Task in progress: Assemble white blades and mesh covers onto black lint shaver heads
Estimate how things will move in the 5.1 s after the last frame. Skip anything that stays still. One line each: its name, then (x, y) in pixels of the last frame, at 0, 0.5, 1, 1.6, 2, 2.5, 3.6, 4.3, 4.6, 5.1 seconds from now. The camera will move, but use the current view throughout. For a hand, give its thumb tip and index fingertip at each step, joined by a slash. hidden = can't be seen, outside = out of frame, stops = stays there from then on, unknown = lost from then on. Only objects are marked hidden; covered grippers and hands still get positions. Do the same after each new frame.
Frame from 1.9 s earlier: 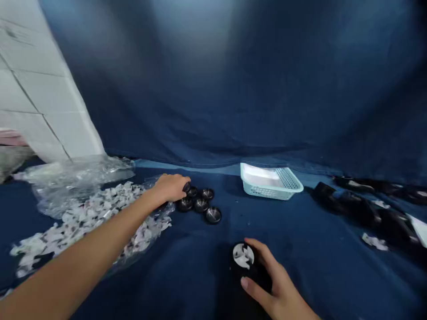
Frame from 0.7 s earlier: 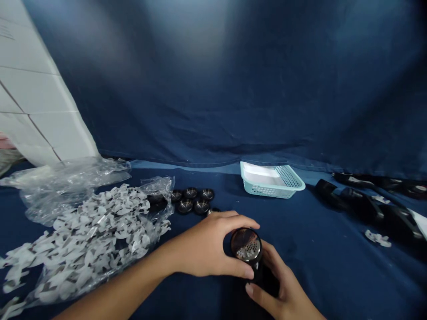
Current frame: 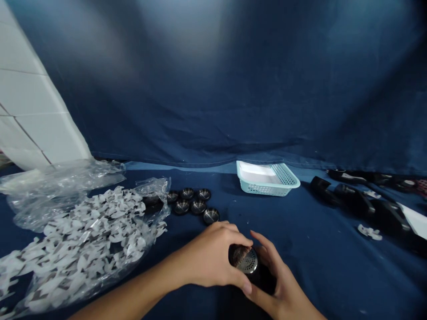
black lint shaver body: (257, 283) (258, 286) (260, 285) (256, 284) (264, 286) (260, 285) (246, 309) (261, 295) (258, 296) (261, 294)
round metal mesh cover: (244, 260) (243, 263) (243, 262) (245, 263) (245, 261) (245, 262) (243, 290) (245, 283) (242, 283) (244, 280)
left hand: (256, 296)/(258, 247) (252, 301)/(262, 255) (267, 296)/(267, 237) (252, 293)/(276, 253) (266, 293)/(264, 248) (259, 300)/(269, 254) outside/(289, 301) outside/(270, 279) outside/(277, 271) outside/(267, 275)
right hand: (245, 282)/(250, 234) (246, 286)/(249, 235) (246, 288)/(250, 235) (245, 284)/(252, 232) (245, 286)/(253, 232) (245, 287)/(254, 229) outside/(244, 235) (249, 314)/(247, 232) stops

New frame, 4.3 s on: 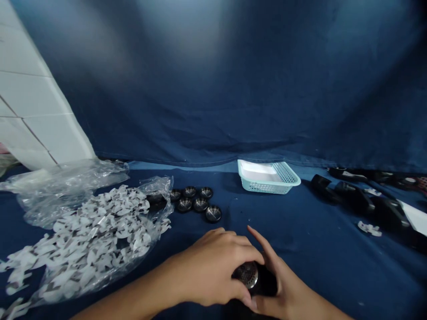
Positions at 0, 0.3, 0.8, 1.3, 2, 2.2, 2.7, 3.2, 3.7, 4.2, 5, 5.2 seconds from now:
left hand: (263, 311)/(271, 271) outside/(277, 263) (254, 309)/(267, 267) (271, 313)/(262, 258) (261, 308)/(265, 268) (250, 311)/(280, 259) (249, 308)/(272, 267) (254, 303)/(261, 265) (261, 308)/(261, 268) (256, 313)/(271, 265) (264, 319)/(268, 272) (262, 318)/(272, 279)

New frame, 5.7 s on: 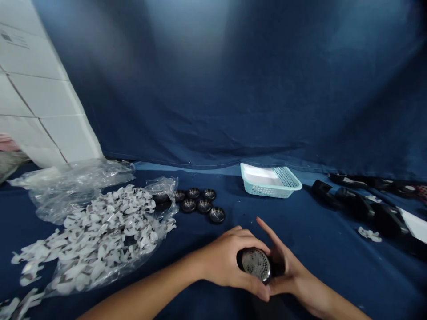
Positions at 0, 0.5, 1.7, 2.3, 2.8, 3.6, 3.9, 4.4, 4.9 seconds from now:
black lint shaver body: (267, 274) (263, 243) (254, 251) (259, 252) (266, 263) (262, 262) (259, 249) (255, 242) (251, 257)
round metal mesh cover: (254, 264) (232, 228) (229, 229) (231, 233) (242, 257) (237, 253) (231, 240) (227, 231) (228, 238)
left hand: (274, 312)/(274, 256) (247, 228)/(238, 229) (242, 242)/(242, 228) (248, 257)/(246, 230) (264, 297)/(262, 251) (254, 290)/(259, 245) (248, 266)/(248, 230) (241, 240)/(239, 222) (239, 239)/(242, 240)
right hand: (267, 295)/(258, 220) (288, 222)/(253, 226) (265, 265)/(256, 237) (264, 271)/(256, 238) (256, 281)/(253, 243) (257, 278)/(253, 243) (260, 263)/(259, 234) (265, 243)/(263, 224) (270, 237)/(264, 228)

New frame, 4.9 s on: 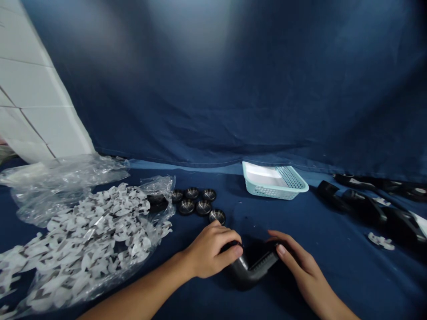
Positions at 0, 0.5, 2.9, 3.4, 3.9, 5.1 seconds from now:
black lint shaver body: (255, 268) (255, 270) (286, 290) (283, 283) (288, 270) (224, 280)
round metal mesh cover: (230, 247) (233, 247) (247, 286) (248, 289) (246, 268) (190, 269)
left hand: (243, 250)/(245, 249) (241, 250)/(241, 252) (251, 290)/(248, 277) (254, 308)/(251, 285) (265, 298)/(255, 251) (199, 282)/(192, 254)

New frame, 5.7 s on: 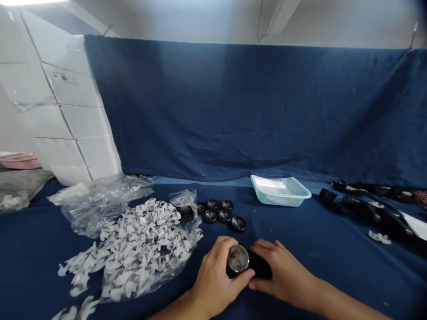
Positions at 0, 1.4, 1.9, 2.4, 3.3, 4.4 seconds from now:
black lint shaver body: (256, 265) (253, 250) (253, 245) (254, 244) (252, 243) (262, 269)
round metal mesh cover: (238, 259) (230, 248) (235, 250) (232, 247) (229, 242) (248, 272)
left hand: (247, 273)/(240, 248) (233, 266)/(230, 230) (240, 269)/(233, 232) (235, 264)/(230, 229) (240, 261)/(232, 228) (260, 297)/(249, 247)

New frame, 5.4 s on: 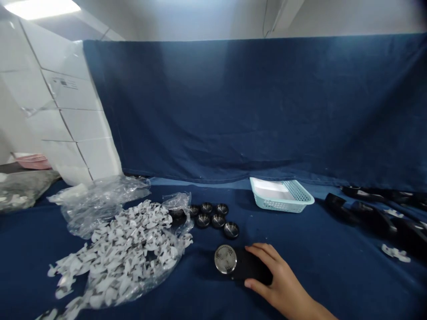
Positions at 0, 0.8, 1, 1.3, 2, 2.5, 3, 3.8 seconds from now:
round metal mesh cover: (225, 259) (221, 269) (223, 258) (228, 257) (228, 266) (225, 259) (229, 267) (229, 250)
right hand: (247, 280)/(244, 250) (249, 282)/(243, 253) (247, 288)/(243, 252) (251, 285)/(246, 253) (253, 281)/(245, 249) (251, 282)/(246, 249) (255, 276)/(251, 245) (255, 266)/(252, 241)

